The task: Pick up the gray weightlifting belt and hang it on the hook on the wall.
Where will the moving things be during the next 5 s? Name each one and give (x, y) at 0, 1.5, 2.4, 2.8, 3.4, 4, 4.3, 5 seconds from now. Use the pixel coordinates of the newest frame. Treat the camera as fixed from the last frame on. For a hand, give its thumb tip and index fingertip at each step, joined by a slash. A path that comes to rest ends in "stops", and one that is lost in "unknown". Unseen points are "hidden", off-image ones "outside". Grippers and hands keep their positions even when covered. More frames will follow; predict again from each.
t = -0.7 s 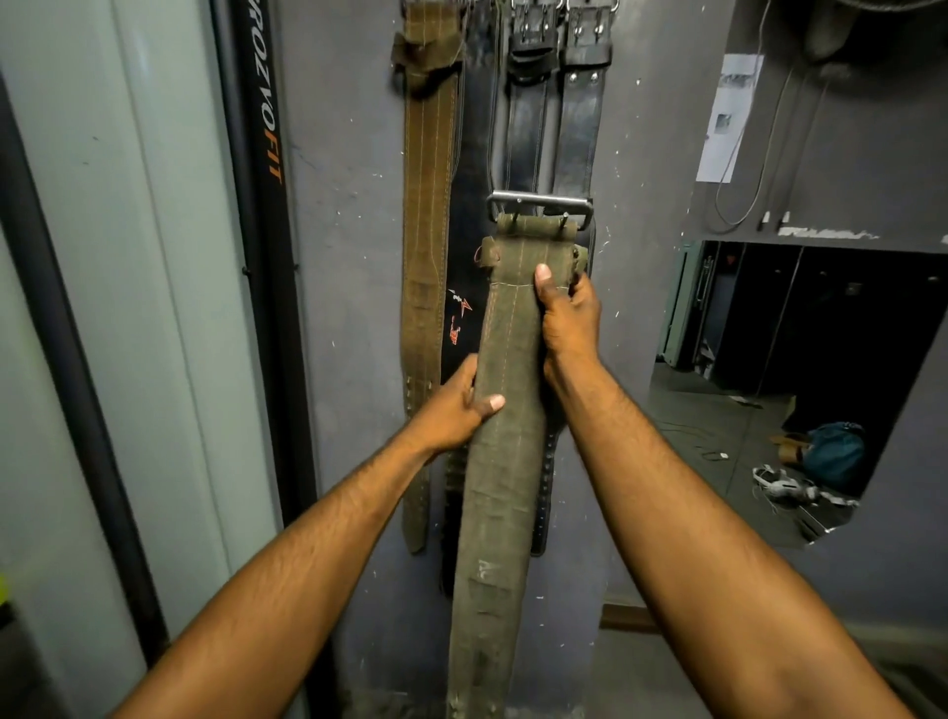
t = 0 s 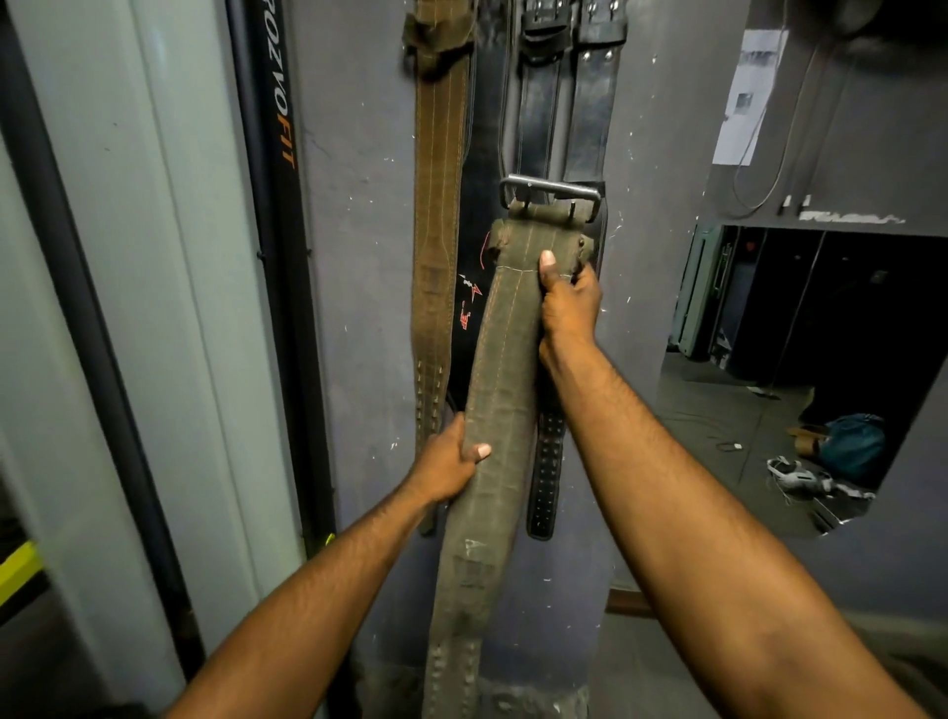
olive-gray weightlifting belt: (493, 460) (481, 486) (405, 228) (403, 198) (403, 208) (384, 211) (387, 212) (396, 212)
left hand: (494, 444)/(487, 416) (456, 292)/(458, 300) outside outside outside (391, 4)/outside (383, 10)/outside (383, 1)/outside
right hand: (544, 255)/(553, 256) (499, 289)/(497, 294) outside outside outside (410, 11)/outside (409, 17)/(405, 9) (416, 11)/outside

